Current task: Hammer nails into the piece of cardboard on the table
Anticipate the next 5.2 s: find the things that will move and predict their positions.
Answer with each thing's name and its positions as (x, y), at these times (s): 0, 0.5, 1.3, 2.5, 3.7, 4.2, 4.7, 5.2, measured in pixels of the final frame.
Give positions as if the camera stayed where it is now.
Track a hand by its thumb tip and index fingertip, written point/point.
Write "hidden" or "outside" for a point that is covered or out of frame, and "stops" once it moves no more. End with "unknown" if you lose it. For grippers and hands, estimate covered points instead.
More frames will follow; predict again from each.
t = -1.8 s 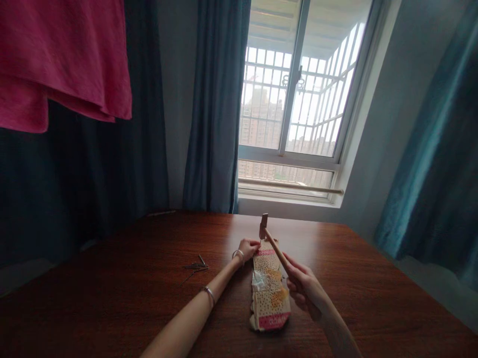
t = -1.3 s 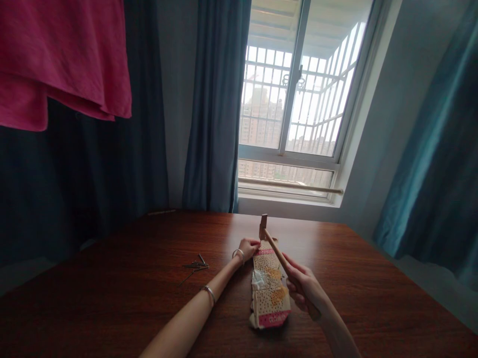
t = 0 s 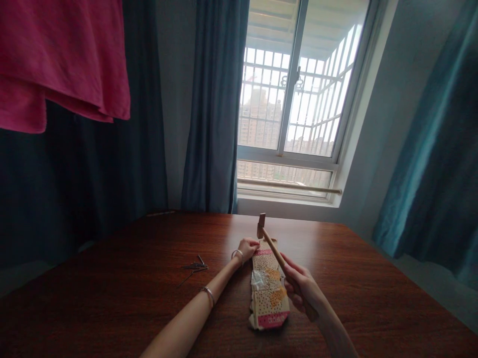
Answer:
wooden-handled hammer: (279, 257) (278, 258) (296, 253) (297, 264) stops
left hand: (260, 246)/(261, 251) (260, 247)/(261, 248) (251, 243)/(254, 239) (252, 244)/(253, 244) (252, 247)/(254, 243) (252, 247)/(254, 244) (253, 247)/(254, 245) (228, 242)/(228, 246)
right hand: (286, 264)/(281, 253) (285, 265)/(281, 255) (297, 266)/(299, 254) (300, 274)/(302, 276) (281, 263)/(280, 254) (272, 261)/(268, 254) stops

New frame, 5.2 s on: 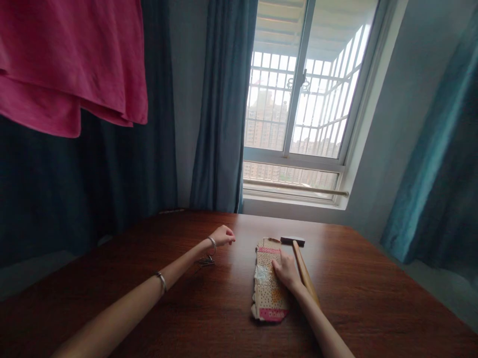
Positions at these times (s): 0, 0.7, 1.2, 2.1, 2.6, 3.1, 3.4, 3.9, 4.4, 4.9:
small metal nail: hidden hidden (219, 251) (269, 238) (266, 241) stops
left hand: (234, 239)/(234, 243) (192, 274)/(190, 274) (218, 253)/(218, 255) (261, 240)/(261, 239) (265, 240)/(265, 240) stops
right hand: (277, 260)/(273, 254) (281, 258)/(277, 251) (273, 253)/(269, 250) (271, 236)/(268, 236) (269, 239)/(266, 239) (268, 240)/(265, 239) (268, 241)/(265, 239) (268, 242)/(264, 242) stops

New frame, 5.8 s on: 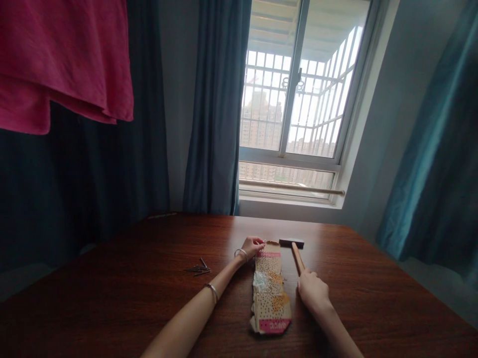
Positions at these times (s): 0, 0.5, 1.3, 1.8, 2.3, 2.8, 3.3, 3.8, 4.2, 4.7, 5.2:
wooden-handled hammer: (300, 264) (298, 248) (287, 253) stops
right hand: (304, 279)/(307, 279) (303, 260)/(304, 265) (296, 259)/(291, 261) (295, 259)/(289, 261) (296, 259)/(290, 260) (294, 259)/(290, 263) stops

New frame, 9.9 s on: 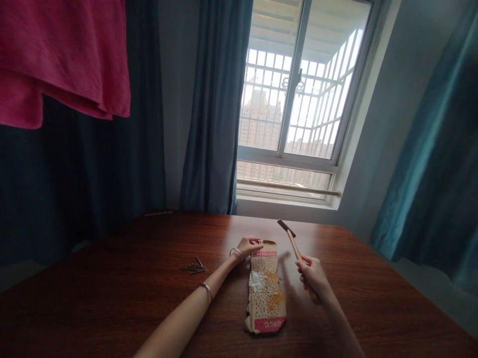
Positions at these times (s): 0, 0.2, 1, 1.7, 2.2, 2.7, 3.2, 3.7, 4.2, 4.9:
wooden-handled hammer: (297, 252) (299, 256) (299, 262) (300, 268) stops
small metal nail: hidden hidden hidden hidden hidden hidden hidden (200, 268) (227, 260) (242, 256)
left hand: (263, 247)/(261, 242) (262, 244)/(260, 238) (249, 248)/(254, 241) (244, 249)/(249, 247) (195, 256)/(199, 257) (190, 272)/(189, 273) (195, 272)/(196, 272) (198, 270)/(197, 273) (224, 267)/(226, 267) (245, 249)/(243, 251)
right hand: (296, 262)/(296, 261) (298, 264)/(297, 265) (300, 272)/(300, 271) (278, 270)/(278, 261) (270, 277)/(271, 262) (271, 276)/(273, 263) (273, 275)/(273, 263) (274, 274)/(273, 264) (256, 263)/(251, 262) (243, 257)/(240, 258)

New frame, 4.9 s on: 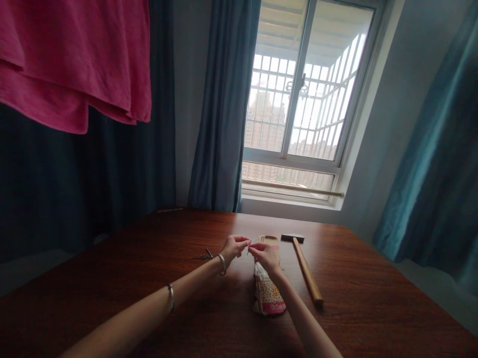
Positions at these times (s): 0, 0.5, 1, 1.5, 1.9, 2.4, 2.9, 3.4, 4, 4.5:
small metal nail: (249, 248) (268, 238) stops
left hand: (252, 241)/(249, 243) (255, 238)/(257, 235) (260, 238)/(262, 228) (262, 239)/(265, 231) (263, 240)/(266, 237) stops
right hand: (250, 248)/(247, 249) (270, 236)/(269, 236) (268, 237)/(266, 238) (267, 238)/(265, 239) (266, 239)/(264, 240) (267, 239)/(264, 240) (267, 240)/(263, 240) (267, 240)/(264, 240) (282, 238)/(279, 235) (300, 263)/(305, 262)

